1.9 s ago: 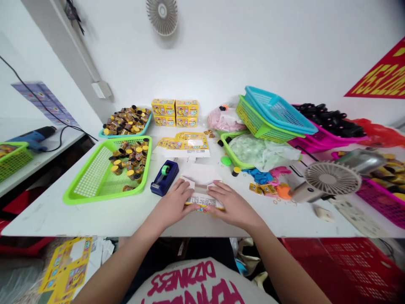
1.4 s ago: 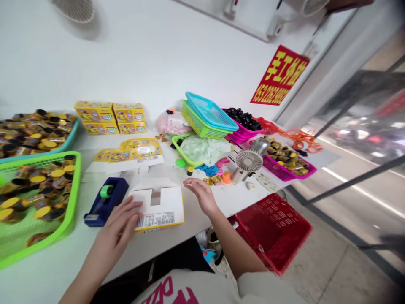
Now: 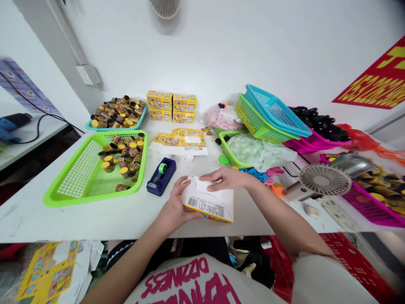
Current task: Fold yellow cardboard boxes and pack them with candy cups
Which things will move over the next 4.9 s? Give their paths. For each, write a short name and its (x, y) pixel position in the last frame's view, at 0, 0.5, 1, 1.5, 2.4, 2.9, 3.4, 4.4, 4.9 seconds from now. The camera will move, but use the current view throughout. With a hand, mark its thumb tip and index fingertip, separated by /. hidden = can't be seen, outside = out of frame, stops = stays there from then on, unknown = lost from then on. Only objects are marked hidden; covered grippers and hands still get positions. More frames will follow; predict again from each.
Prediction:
yellow cardboard box: (209, 199) (207, 199) (214, 211) (204, 214) (197, 204) (200, 199) stops
left hand: (202, 216)/(188, 185) (203, 214)/(186, 184) (203, 235)/(199, 208) (185, 233)/(172, 189) (182, 235)/(177, 203) unknown
right hand: (211, 191)/(199, 183) (209, 207)/(195, 189) (241, 193)/(220, 201) (231, 241)/(228, 203) (215, 230)/(213, 207) (215, 222)/(217, 195) unknown

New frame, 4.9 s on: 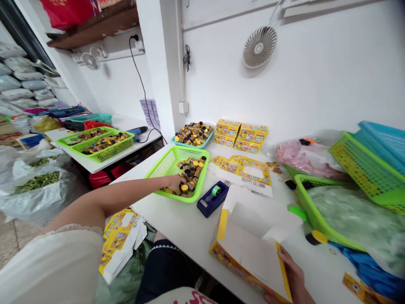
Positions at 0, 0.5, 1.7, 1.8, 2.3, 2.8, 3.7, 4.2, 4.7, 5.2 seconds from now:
first handful of candy cups: (180, 185) (177, 168) (249, 256) (247, 253) (248, 247) (247, 244) (233, 236) (241, 252) (240, 248) (245, 244)
left hand: (185, 189)/(185, 185) (185, 173)/(186, 169) (233, 232)/(244, 238) (234, 232)/(240, 237) (217, 272)/(219, 211) (223, 282)/(223, 225) (222, 279)/(222, 228) stops
right hand: (267, 290)/(278, 254) (268, 291)/(279, 255) outside/(276, 257) (266, 303)/(275, 256) (273, 254)/(267, 246) (227, 239)/(224, 229) (232, 241)/(235, 243) (253, 254)/(246, 247) (241, 250)/(242, 236) (255, 251)/(254, 251)

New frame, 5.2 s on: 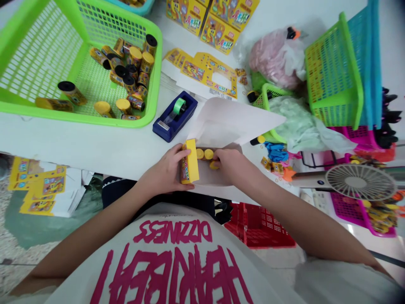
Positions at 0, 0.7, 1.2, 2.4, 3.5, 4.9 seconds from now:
yellow cardboard box: (214, 157) (214, 158) (214, 156) (222, 154) stops
second handful of candy cups: hidden hidden hidden (111, 108) (81, 57) (167, 198)
left hand: (191, 188)/(192, 151) (191, 189)/(191, 150) (191, 188)/(191, 150) (137, 112)/(127, 93) (108, 77)/(104, 37) (142, 177)/(172, 158)
right hand: (217, 162)/(216, 161) (227, 165)/(229, 159) (229, 163)/(229, 162) (268, 193)/(253, 189) (270, 202)/(252, 205) (197, 160)/(190, 151)

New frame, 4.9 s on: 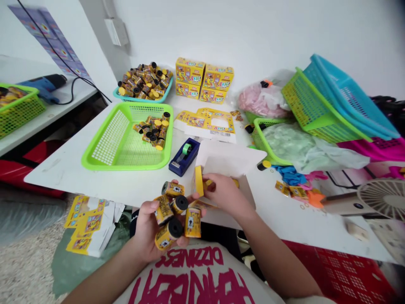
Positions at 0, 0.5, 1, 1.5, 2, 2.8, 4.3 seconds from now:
second handful of candy cups: (175, 215) (180, 216) (179, 216) (186, 242) (184, 242) (189, 253) (183, 239)
yellow-lidded candy cup: (193, 222) (198, 226) (217, 192) (209, 190) stops
yellow-lidded candy cup: (173, 189) (180, 192) (179, 194) (196, 209) (224, 192) hidden (210, 190)
left hand: (161, 201)/(178, 188) (170, 202)/(184, 186) (172, 200)/(185, 183) (187, 219)/(202, 226) (193, 218)/(195, 222) (202, 249)/(203, 211) (195, 195)/(199, 210)
right hand: (203, 189)/(197, 182) (200, 238)/(191, 222) (216, 195)/(209, 186) (196, 221)/(187, 199) (224, 196)/(218, 186) (224, 206)/(218, 188) (248, 194)/(235, 192)

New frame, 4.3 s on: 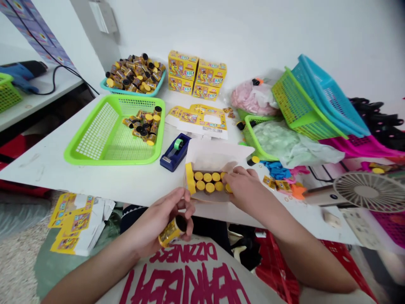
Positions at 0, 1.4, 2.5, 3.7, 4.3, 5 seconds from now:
yellow cardboard box: (214, 177) (216, 172) (207, 179) (205, 175) stops
second handful of candy cups: (171, 231) (221, 192) (220, 196) stops
third handful of candy cups: hidden hidden (131, 152) (102, 127) (178, 178) (171, 175)
yellow-lidded candy cup: hidden hidden hidden hidden (199, 191) (213, 192)
left hand: (185, 188)/(188, 202) (226, 187)/(223, 183) (140, 157)/(145, 146) (124, 136)/(124, 127) (184, 189)/(185, 167) (167, 173)/(174, 161)
right hand: (236, 188)/(225, 186) (230, 191)/(232, 195) (234, 187)/(229, 178) (259, 189)/(273, 185) (195, 199)/(192, 176) (212, 197)/(207, 196)

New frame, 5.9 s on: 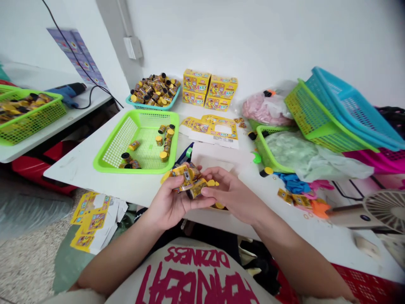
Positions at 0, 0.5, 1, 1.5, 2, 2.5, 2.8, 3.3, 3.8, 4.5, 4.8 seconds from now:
third handful of candy cups: (182, 177) (177, 173) (179, 178) (176, 174) (166, 178) (175, 191) (158, 183) (152, 184) (163, 186) (186, 204) (189, 201)
yellow-lidded candy cup: (199, 187) (221, 184) (215, 183) (201, 174) (201, 193) (210, 203) (210, 203) hidden hidden hidden hidden
yellow-lidded candy cup: hidden hidden hidden hidden hidden (191, 189) (211, 174) (202, 191) (202, 194) hidden hidden
left hand: (187, 176)/(191, 167) (169, 166)/(180, 167) (173, 173)/(187, 169) (170, 164)/(182, 163) (162, 170)/(171, 167) (172, 190)/(186, 180) (167, 182)/(173, 172) (169, 189)/(166, 175) (179, 194)/(176, 178) (204, 214)/(199, 195) (208, 222)/(189, 194)
right hand: (203, 190)/(205, 178) (220, 190)/(217, 179) (205, 187)/(199, 172) (205, 184)/(205, 168) (200, 202)/(193, 192) (192, 187)/(186, 177) (204, 183)/(195, 166) (195, 199)/(193, 190) (196, 204)/(191, 190) (196, 211)/(172, 199) (200, 201)/(180, 202)

